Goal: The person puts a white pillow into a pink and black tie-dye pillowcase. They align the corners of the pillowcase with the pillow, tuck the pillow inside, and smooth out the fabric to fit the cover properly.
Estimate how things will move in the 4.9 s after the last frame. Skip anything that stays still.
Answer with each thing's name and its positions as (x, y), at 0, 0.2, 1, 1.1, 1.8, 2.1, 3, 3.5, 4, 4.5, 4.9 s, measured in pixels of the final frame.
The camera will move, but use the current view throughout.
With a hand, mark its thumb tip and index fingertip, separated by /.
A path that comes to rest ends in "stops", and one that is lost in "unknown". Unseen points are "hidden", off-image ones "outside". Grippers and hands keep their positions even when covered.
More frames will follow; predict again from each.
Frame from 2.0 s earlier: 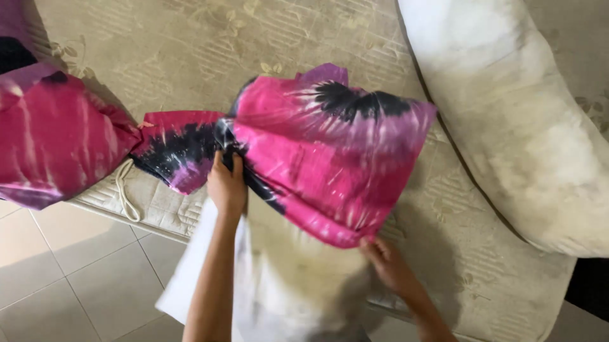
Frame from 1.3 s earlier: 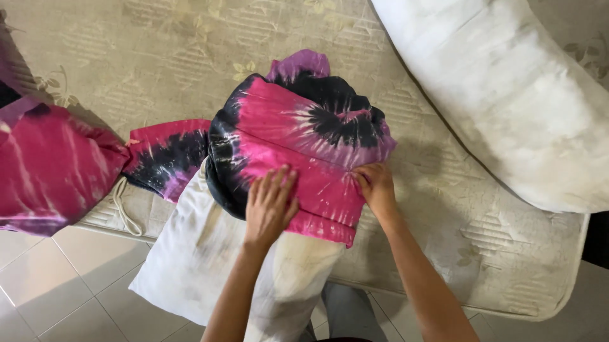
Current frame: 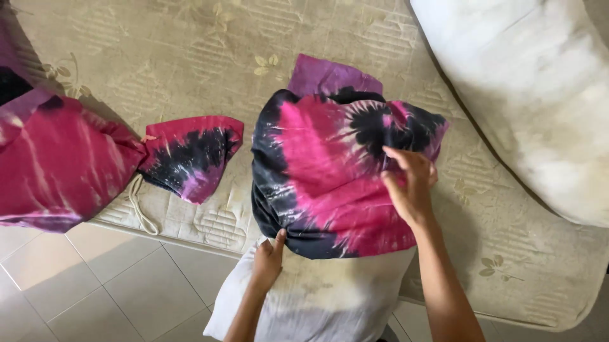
white rectangular pillow: (319, 290) (315, 286) (292, 307) (289, 306) (315, 284) (318, 282) (294, 271) (319, 287) (313, 299) (332, 270) (358, 252)
pink and black tie-dye pillowcase: (338, 171) (347, 167) (351, 190) (354, 191) (350, 166) (348, 166) (346, 167) (356, 167) (335, 176) (331, 149) (395, 87)
left hand: (277, 233)/(277, 245) (284, 225)/(275, 240) (266, 206)/(279, 211) (263, 213)/(276, 219) (265, 193)/(272, 195) (304, 190)/(286, 170) (353, 237)/(357, 222) (316, 227)/(324, 219) (279, 268)/(282, 251) (285, 215)/(262, 208) (232, 216)/(234, 213)
right hand: (381, 177)/(380, 154) (338, 183)/(345, 168) (285, 259)/(287, 260) (279, 255)/(282, 255) (354, 194)/(354, 168) (376, 214)/(375, 213) (384, 279)/(379, 279) (364, 258)/(375, 237) (360, 266)/(358, 260) (399, 271)/(395, 257) (268, 244)/(288, 263)

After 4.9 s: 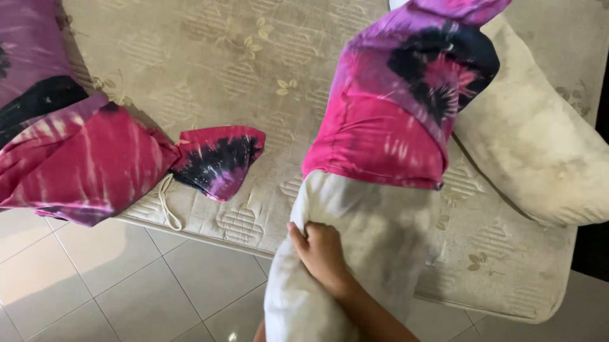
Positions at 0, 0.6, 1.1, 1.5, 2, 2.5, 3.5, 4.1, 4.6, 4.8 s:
white rectangular pillow: (366, 242) (332, 231) (329, 249) (343, 261) (344, 259) (337, 252) (349, 269) (348, 277) (352, 254) (342, 252)
pink and black tie-dye pillowcase: (395, 100) (375, 120) (369, 135) (351, 156) (354, 144) (346, 137) (386, 160) (385, 166) (387, 170) (389, 169)
left hand: (249, 215)/(248, 215) (276, 224)/(260, 217) (287, 246)/(261, 230) (273, 213)/(275, 208) (370, 206)/(376, 197) (384, 193)/(378, 190) (354, 203)/(360, 196) (340, 230)/(329, 232) (326, 166)/(311, 157) (325, 134)/(319, 141)
right hand: (292, 229)/(309, 247) (383, 170)/(387, 168) (329, 199)/(334, 175) (292, 237)/(289, 235) (415, 190)/(419, 185) (389, 214)/(385, 223) (400, 259)/(392, 254) (385, 253)/(379, 246) (376, 146)/(395, 128) (367, 135)/(378, 130)

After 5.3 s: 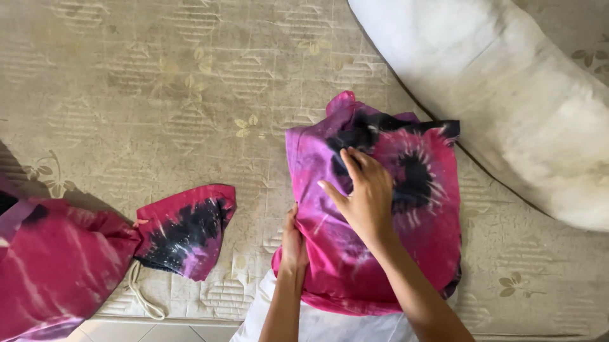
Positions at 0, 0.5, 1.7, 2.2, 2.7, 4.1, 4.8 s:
white rectangular pillow: (338, 323) (341, 325) (353, 318) (318, 306) (354, 332) (350, 338) outside
pink and black tie-dye pillowcase: (376, 209) (378, 201) (363, 194) (354, 187) (355, 196) (376, 209) (390, 223)
left hand: (294, 207)/(306, 205) (310, 221)/(323, 214) (381, 228)/(369, 212) (401, 218)/(402, 205) (364, 264)/(355, 259) (289, 204)/(298, 209) (319, 237)/(330, 239)
right hand: (326, 180)/(339, 158) (303, 210)/(305, 199) (441, 232)/(447, 207) (430, 243)/(427, 234) (405, 239)/(417, 210) (371, 212)/(387, 182) (322, 215)/(326, 217)

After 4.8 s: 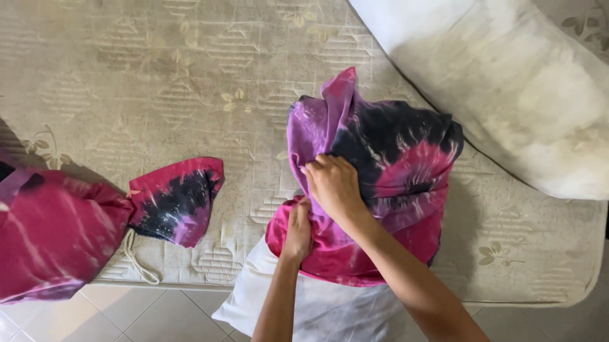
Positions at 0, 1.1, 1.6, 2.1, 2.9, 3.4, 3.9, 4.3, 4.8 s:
white rectangular pillow: (328, 304) (326, 277) (330, 276) (360, 267) (361, 250) (374, 278) (360, 309) (366, 299) (361, 306)
pink and black tie-dye pillowcase: (369, 185) (340, 154) (344, 154) (378, 108) (328, 136) (318, 174) (294, 203) (286, 192) (292, 192)
left hand: (302, 201)/(312, 204) (259, 166)/(255, 165) (356, 208)/(338, 171) (315, 200)/(303, 181) (320, 219)/(307, 208) (330, 241)/(329, 228) (333, 264)/(292, 245) (313, 249)/(303, 234) (331, 260)/(315, 254)
right hand: (303, 178)/(307, 180) (416, 167)/(415, 139) (425, 220)/(425, 212) (375, 255)/(369, 266) (319, 190)/(324, 182) (399, 227)/(385, 217) (372, 279)/(369, 277) (340, 268)/(338, 251) (355, 272)/(346, 262)

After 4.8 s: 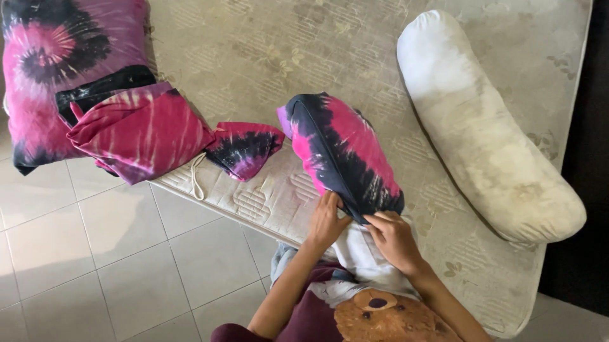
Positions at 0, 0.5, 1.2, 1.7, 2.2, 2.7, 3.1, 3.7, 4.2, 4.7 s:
white rectangular pillow: (364, 252) (367, 241) (342, 239) (333, 237) (349, 254) (337, 258) (340, 259) (332, 242) (331, 251) (334, 245)
pink and black tie-dye pillowcase: (343, 157) (332, 155) (346, 157) (337, 148) (339, 162) (334, 172) (333, 172) (336, 161) (349, 167) (355, 166)
left hand: (349, 216)/(341, 207) (342, 205)/(336, 186) (287, 209)/(285, 204) (307, 203)/(310, 191) (345, 244)/(333, 235) (327, 235)/(326, 230) (334, 239)/(335, 232) (316, 205)/(319, 195) (289, 156)/(289, 164) (303, 160)/(312, 171)
right hand: (367, 223)/(362, 215) (365, 261)/(392, 237) (319, 251)/(313, 236) (360, 209)/(357, 204) (369, 202)/(358, 184) (356, 202)/(354, 193) (351, 169)/(351, 165) (346, 201)/(342, 190) (345, 203)/(346, 202) (328, 154)/(329, 155)

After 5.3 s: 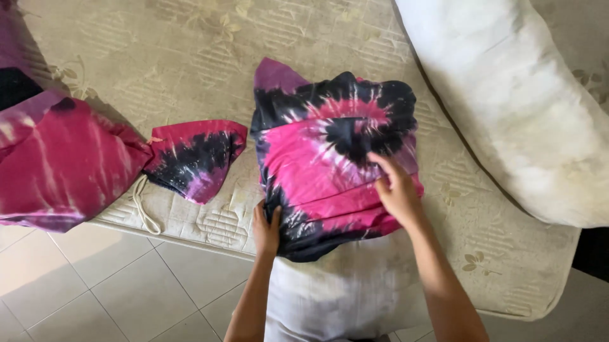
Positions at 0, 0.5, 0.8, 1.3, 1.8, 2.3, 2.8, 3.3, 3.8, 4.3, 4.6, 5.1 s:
white rectangular pillow: (343, 280) (347, 283) (357, 288) (362, 296) (358, 292) (356, 291) (352, 282) (343, 291) (335, 301) (330, 304) (333, 300) (305, 231)
pink and black tie-dye pillowcase: (335, 163) (335, 164) (342, 175) (339, 181) (341, 179) (339, 173) (349, 158) (346, 173) (347, 179) (357, 176) (334, 172) (332, 118)
left hand: (282, 208)/(270, 202) (329, 199)/(313, 181) (375, 205)/(369, 207) (376, 209)/(372, 191) (373, 194)/(376, 184) (369, 194)/(369, 183) (334, 246)/(314, 207) (322, 240)/(314, 245) (275, 224)/(268, 227) (287, 234)/(293, 241) (284, 224)/(281, 229) (263, 165)/(248, 153)
right hand: (373, 179)/(366, 156) (398, 193)/(394, 187) (410, 216)/(404, 213) (410, 172)/(416, 182) (419, 197)/(424, 182) (394, 196)/(397, 192) (384, 204)/(389, 177) (379, 226)/(377, 218) (325, 249)/(327, 250) (293, 227)/(295, 227) (313, 218)/(305, 209) (380, 205)/(389, 188)

